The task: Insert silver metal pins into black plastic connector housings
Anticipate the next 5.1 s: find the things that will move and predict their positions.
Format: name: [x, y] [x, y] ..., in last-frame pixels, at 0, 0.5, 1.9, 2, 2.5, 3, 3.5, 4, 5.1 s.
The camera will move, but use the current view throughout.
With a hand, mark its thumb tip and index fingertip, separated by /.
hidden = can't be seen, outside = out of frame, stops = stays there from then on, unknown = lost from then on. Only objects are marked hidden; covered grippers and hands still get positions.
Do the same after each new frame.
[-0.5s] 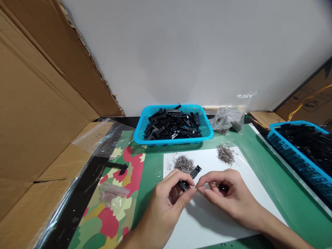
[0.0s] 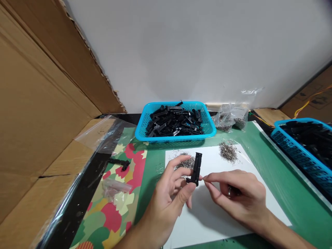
black plastic connector housing: [196, 169] [199, 176] [200, 174] [200, 174] [199, 175] [201, 174] [205, 176] [204, 178] [213, 198]
small metal-tipped pressing tool: [230, 191] [227, 206] [229, 210] [230, 210] [227, 208] [225, 209] [229, 202] [226, 194] [226, 182]
silver metal pin: [202, 179] [202, 186] hidden hidden hidden hidden hidden hidden hidden
left hand: [193, 180]/[187, 158] [203, 189]/[198, 172] [199, 186]/[198, 168] [199, 185]/[197, 169] [200, 187]/[198, 168] [201, 188]/[199, 170] [195, 182]/[202, 176] [195, 187]/[192, 167] [206, 200]/[211, 202]
right hand: [210, 182]/[204, 182] [211, 192]/[201, 192] [212, 194]/[202, 190] [212, 194]/[202, 189] [212, 193]/[202, 192] [211, 191]/[202, 188] [217, 183]/[204, 186] [214, 179]/[206, 184] [211, 165]/[220, 200]

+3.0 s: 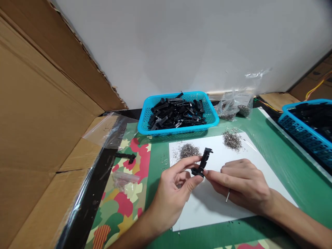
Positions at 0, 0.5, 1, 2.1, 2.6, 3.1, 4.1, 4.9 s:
black plastic connector housing: [203, 163] [207, 165] [207, 166] [216, 184] [213, 183] [208, 183] [196, 162] [191, 157]
small metal-tipped pressing tool: [228, 194] [232, 187] [229, 180] [228, 169] [221, 168] [216, 171] hidden hidden
left hand: [204, 175]/[201, 159] [197, 170]/[205, 164] [198, 175]/[194, 157] [210, 187]/[215, 188] [205, 186]/[211, 190] [203, 185]/[212, 190] [199, 174]/[200, 167] [196, 169]/[197, 163]
right hand: [214, 178]/[205, 176] [220, 170]/[206, 174] [216, 166]/[209, 172] [213, 153]/[223, 185] [202, 156]/[219, 187] [199, 160]/[215, 189] [246, 141]/[246, 145] [245, 144]/[243, 146]

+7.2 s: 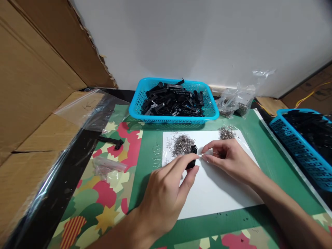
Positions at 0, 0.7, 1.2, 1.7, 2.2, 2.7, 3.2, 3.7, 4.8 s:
black plastic connector housing: [192, 158] [194, 162] [201, 168] [203, 170] [202, 170] [202, 169] [203, 169] [204, 167] [205, 168]
small metal-tipped pressing tool: hidden hidden hidden hidden hidden hidden [246, 148] [226, 159] hidden
silver metal pin: [200, 156] [201, 161] [205, 160] [205, 161] [203, 161] hidden hidden hidden hidden
left hand: [195, 167]/[200, 158] [197, 173]/[202, 167] [203, 182]/[206, 178] [205, 186]/[206, 183] [205, 189]/[207, 182] [203, 185]/[205, 183] [201, 181]/[206, 178] [201, 181]/[205, 179] [205, 185]/[207, 182]
right hand: [204, 155]/[202, 157] [203, 161]/[203, 163] [205, 163]/[210, 166] [206, 163]/[212, 169] [204, 161]/[208, 168] [204, 162]/[206, 165] [250, 133]/[225, 144] [228, 139]/[219, 167] [210, 161]/[209, 165]

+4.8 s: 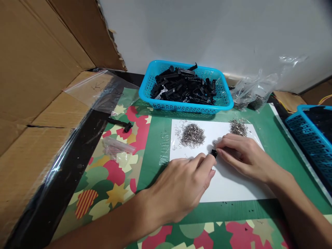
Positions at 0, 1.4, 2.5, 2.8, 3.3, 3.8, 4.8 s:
black plastic connector housing: [213, 156] [211, 156] [212, 158] [211, 156] [210, 154] [211, 148] hidden
left hand: [211, 172]/[213, 170] [210, 167]/[212, 165] [208, 168]/[211, 166] [205, 165]/[211, 164] [206, 162]/[211, 161] [204, 164]/[219, 150] [190, 147]/[200, 149]
right hand: [218, 150]/[216, 154] [224, 147]/[220, 151] [221, 130]/[228, 158] [218, 130]/[225, 155] [237, 122]/[230, 151] [225, 139]/[224, 154] outside

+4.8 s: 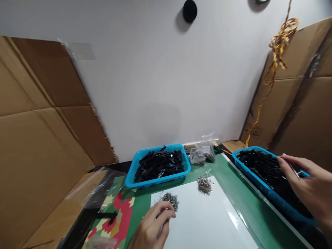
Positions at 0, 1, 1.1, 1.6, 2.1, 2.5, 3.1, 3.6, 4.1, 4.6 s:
black plastic connector housing: hidden hidden hidden [155, 198] [152, 213] [157, 219] [173, 243] [175, 241] [170, 234] [173, 235]
left hand: [167, 222]/[176, 222] [164, 161]/[162, 156] [160, 158]/[160, 157] [152, 186]/[156, 185] [154, 198]/[157, 198] [163, 203]/[167, 197] [183, 224]/[184, 236] [184, 225]/[183, 233] [183, 223]/[181, 238] [189, 231]/[183, 246]
right hand: [279, 158]/[277, 157] [195, 208]/[200, 217] [197, 203]/[202, 216] [172, 237]/[170, 234] [175, 243]/[171, 245] [178, 237]/[181, 241] [186, 228]/[188, 231] [190, 231]/[187, 237] [187, 227]/[186, 233] [187, 231]/[187, 240]

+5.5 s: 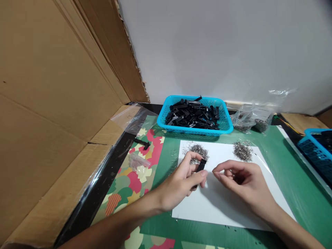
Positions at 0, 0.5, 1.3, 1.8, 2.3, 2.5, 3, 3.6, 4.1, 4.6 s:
black plastic connector housing: [199, 173] [203, 161] [210, 168] [211, 176] [212, 174] [212, 176] [219, 184] [215, 185] [213, 184] [214, 173]
small metal-tipped pressing tool: [238, 179] [227, 193] [217, 195] [221, 195] [233, 180] [236, 176] [233, 174] [224, 172] [226, 176] hidden
left hand: [209, 170]/[205, 163] [205, 160]/[213, 161] [207, 172]/[213, 160] [210, 174]/[222, 171] [212, 181]/[210, 172] [209, 181]/[211, 177] [213, 189]/[211, 187] [214, 189]/[213, 188] [213, 187]/[214, 188] [207, 175]/[208, 170]
right hand: [215, 172]/[213, 177] [219, 182]/[211, 181] [215, 183]/[208, 184] [220, 182]/[212, 183] [220, 173]/[217, 180] [220, 173]/[218, 178] [223, 162]/[227, 184] [213, 164]/[222, 185] [215, 166]/[222, 188] [255, 155]/[263, 163]

